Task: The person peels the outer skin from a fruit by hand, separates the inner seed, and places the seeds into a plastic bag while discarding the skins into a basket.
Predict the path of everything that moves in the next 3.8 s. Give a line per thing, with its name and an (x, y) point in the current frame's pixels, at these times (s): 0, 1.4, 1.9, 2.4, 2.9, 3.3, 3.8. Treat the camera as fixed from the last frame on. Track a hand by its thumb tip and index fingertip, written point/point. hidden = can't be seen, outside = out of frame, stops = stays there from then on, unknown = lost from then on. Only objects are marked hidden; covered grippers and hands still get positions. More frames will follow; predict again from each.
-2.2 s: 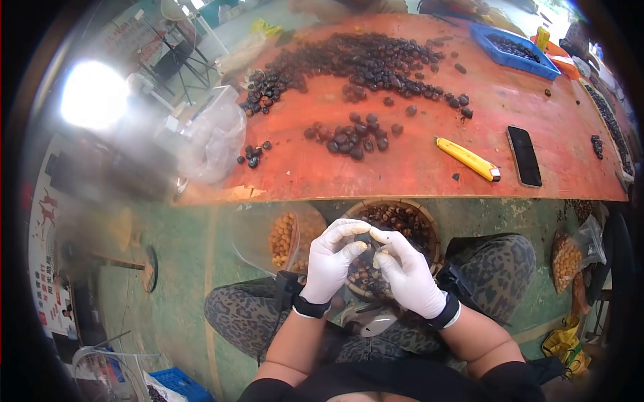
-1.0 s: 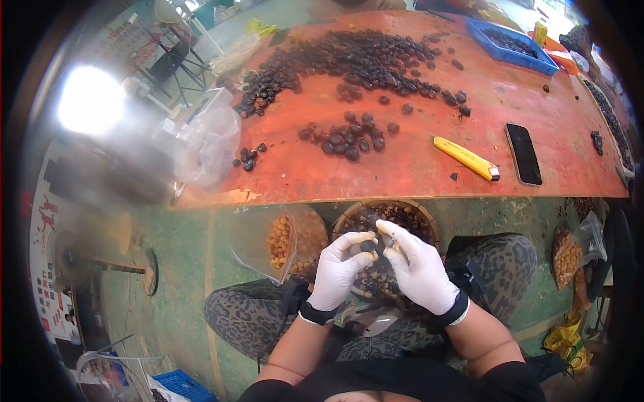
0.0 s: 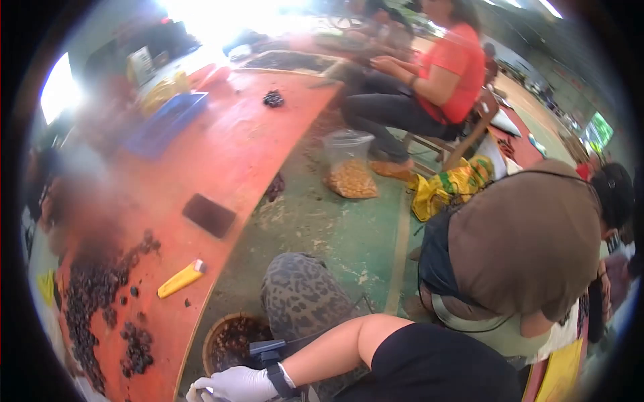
left hand: (208, 392)/(200, 386) (205, 401)/(192, 394) (213, 401)/(199, 392) outside/(200, 394) outside/(194, 401) outside outside/(198, 401)

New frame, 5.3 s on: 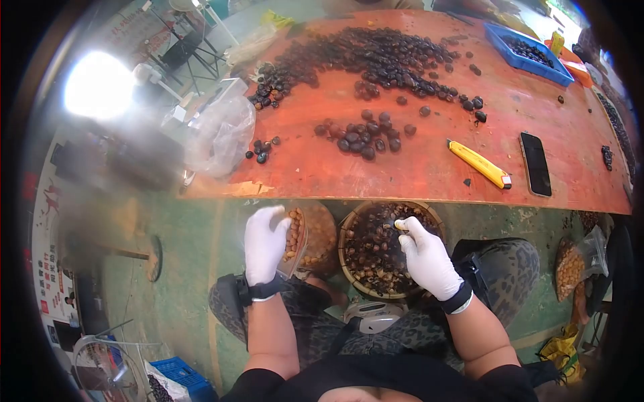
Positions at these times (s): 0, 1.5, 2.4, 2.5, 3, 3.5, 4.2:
dark round fruit with orange seed: (343, 145) (376, 222) (377, 228) (378, 229) (375, 222) (377, 227) (365, 225)
left hand: (285, 218)/(280, 203) (368, 226)/(372, 203) (379, 239)/(375, 216) (381, 240)/(375, 218) (375, 231)/(371, 207) (382, 234)/(377, 215) (364, 233)/(362, 213)
right hand: (402, 239)/(401, 228) (396, 250)/(397, 224) (392, 252)/(390, 223) (392, 251)/(390, 222) (393, 248)/(397, 216) (391, 247)/(388, 218) (388, 251)/(388, 215)

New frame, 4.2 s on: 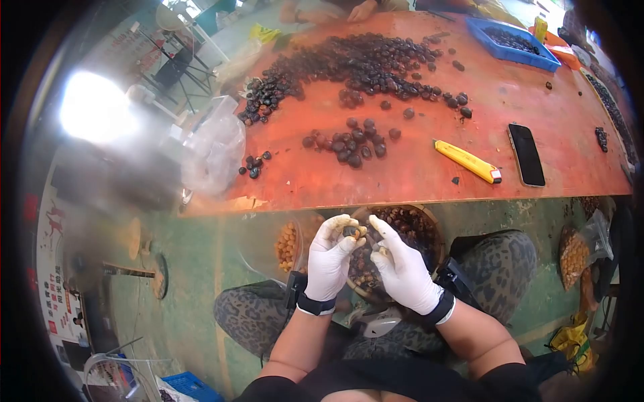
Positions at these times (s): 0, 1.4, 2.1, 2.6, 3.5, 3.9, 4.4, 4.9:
left hand: (352, 240)/(349, 220) (362, 244)/(357, 224) (352, 242)/(346, 227) (362, 245)/(351, 235) (357, 247)/(351, 228) (356, 247)/(349, 226) (365, 246)/(352, 229) (364, 245)/(357, 233)

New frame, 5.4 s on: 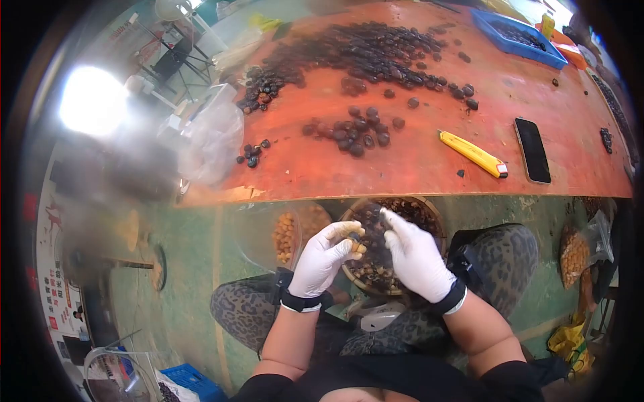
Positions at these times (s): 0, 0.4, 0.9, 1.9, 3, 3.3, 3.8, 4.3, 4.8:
dark round fruit with orange seed: (354, 239) (353, 234) (355, 236) (347, 239) (291, 228) hidden hidden hidden hidden
dark round fruit with orange seed: (344, 145) (344, 145) (344, 145) (344, 145) (344, 145) (344, 145) (341, 148) (356, 215) (364, 221)
left hand: (352, 242)/(357, 229) (356, 241)/(353, 222) (361, 241)/(355, 225) (350, 246)/(347, 228) (293, 232)/(292, 216) (301, 191)/(295, 173) (341, 157)/(337, 143) (359, 226)/(350, 203) (369, 233)/(359, 214)
right hand: (386, 237)/(384, 211) (369, 257)/(365, 224) (369, 254)/(365, 225) (362, 260)/(358, 228) (379, 237)/(375, 214) (378, 240)/(374, 217) (381, 240)/(382, 215) (378, 245)/(378, 210) (380, 243)/(376, 212)

